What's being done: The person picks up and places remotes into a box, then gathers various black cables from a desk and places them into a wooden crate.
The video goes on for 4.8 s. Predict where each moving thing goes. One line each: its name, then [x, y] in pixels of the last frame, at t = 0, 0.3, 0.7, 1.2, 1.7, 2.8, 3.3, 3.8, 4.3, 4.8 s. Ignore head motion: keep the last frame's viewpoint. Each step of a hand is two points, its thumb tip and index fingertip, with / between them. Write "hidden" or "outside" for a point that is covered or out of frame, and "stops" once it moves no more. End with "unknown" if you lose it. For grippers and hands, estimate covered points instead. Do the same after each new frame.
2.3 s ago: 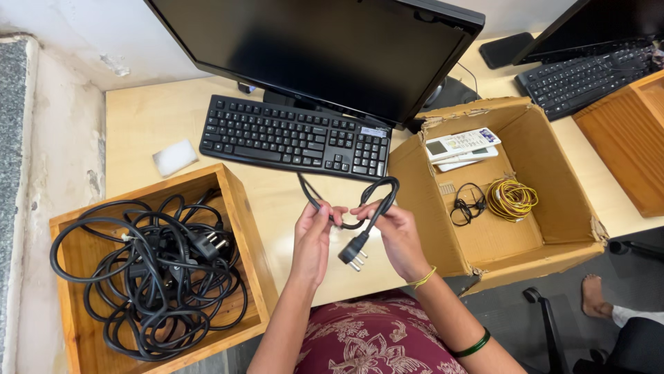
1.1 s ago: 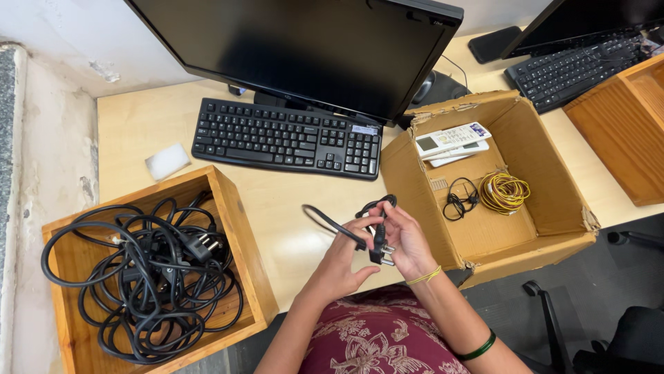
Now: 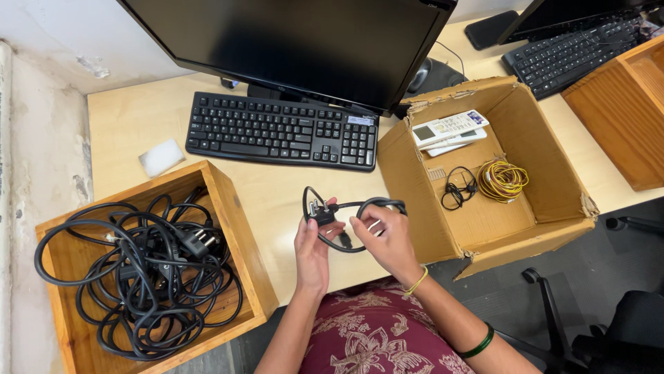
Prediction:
black power cable with three-pin plug: [351, 220] [349, 219] [349, 220] [348, 225] [348, 224] [343, 215] [340, 223] [335, 230] stops
left hand: [311, 217]/[325, 205] [293, 218]/[318, 206] [295, 211]/[315, 208] [311, 209]/[299, 202] [352, 241]/[326, 198] [333, 234]/[332, 211] [326, 233]/[321, 206] [320, 238]/[326, 201] [321, 236]/[328, 227] [320, 229]/[319, 227]
right hand: [353, 220]/[360, 225] [361, 216]/[363, 212] [374, 211]/[372, 198] [366, 229]/[365, 215] [360, 230]/[362, 213] [345, 229]/[345, 198] [344, 229]/[339, 224] [348, 234]/[335, 226] [348, 227]/[337, 226] [346, 231]/[332, 222]

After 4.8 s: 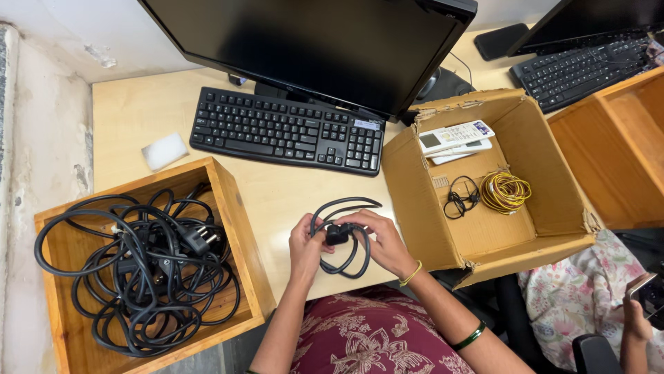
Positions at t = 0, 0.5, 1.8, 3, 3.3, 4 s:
black power cable with three-pin plug: [342, 232] [345, 238] [326, 206] [322, 197] [325, 197] [333, 201]
left hand: [325, 229]/[324, 227] [328, 235]/[332, 225] [313, 233]/[303, 202] [337, 207]/[331, 212] [341, 212]/[337, 213] [323, 226]/[318, 204]
right hand: [352, 232]/[339, 222] [347, 242]/[339, 229] [389, 190]/[389, 197] [347, 191]/[349, 188] [342, 199]/[349, 183] [357, 193]/[361, 187]

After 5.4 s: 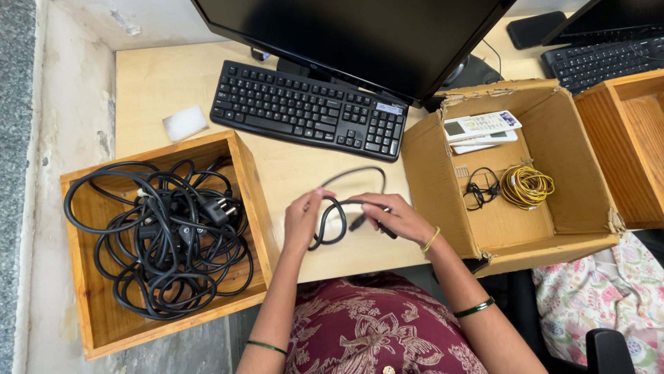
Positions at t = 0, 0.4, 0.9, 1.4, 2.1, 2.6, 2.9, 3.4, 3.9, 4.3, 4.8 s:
black power cable with three-pin plug: [344, 206] [349, 222] [335, 215] [347, 217] [353, 213] [351, 220] [347, 222] [349, 227] [350, 231] stops
left hand: [319, 188]/[332, 195] [332, 191]/[327, 210] [318, 193]/[311, 202] [329, 195]/[347, 201] [334, 202]/[337, 212] [326, 201]/[330, 216] [312, 191]/[317, 206] [299, 187]/[306, 197] [306, 187]/[314, 196] [305, 192]/[312, 198] [306, 194]/[312, 199]
right hand: [363, 207]/[349, 201] [358, 202]/[348, 209] [361, 217]/[351, 213] [361, 206]/[355, 195] [357, 205]/[355, 196] [366, 204]/[366, 208] [367, 203]/[365, 212] [361, 211]/[368, 216] [377, 195]/[374, 211] [382, 193]/[378, 198] [380, 195]/[376, 201]

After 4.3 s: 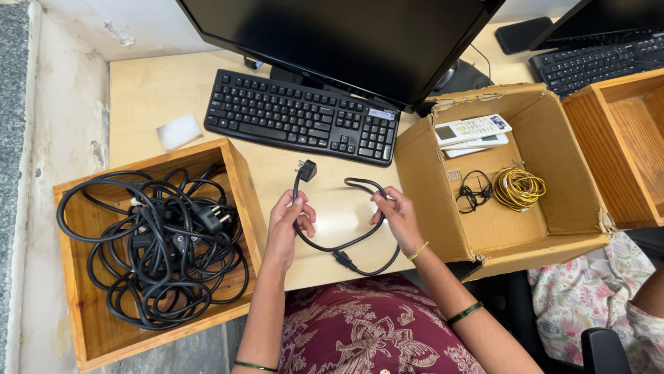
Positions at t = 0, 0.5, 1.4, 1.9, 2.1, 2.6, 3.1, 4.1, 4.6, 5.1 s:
black power cable with three-pin plug: [344, 239] [344, 240] [344, 241] [343, 240] [341, 239] [338, 227] [256, 222] [167, 215] [150, 232] [153, 230]
left hand: [299, 197]/[306, 203] [300, 199]/[307, 203] [300, 200]/[306, 204] [296, 200]/[303, 204] [293, 200]/[300, 201] [301, 204]/[302, 188] [290, 238]/[257, 189] [119, 232]/[111, 232] [122, 240]/[111, 236] [138, 253]/[101, 236]
right hand: [376, 196]/[373, 202] [374, 199]/[371, 205] [374, 201]/[371, 206] [379, 196]/[372, 203] [387, 189]/[376, 195] [353, 208]/[340, 202] [287, 332]/[262, 318] [243, 243]/[230, 221] [222, 246]/[216, 242] [225, 249]/[206, 237]

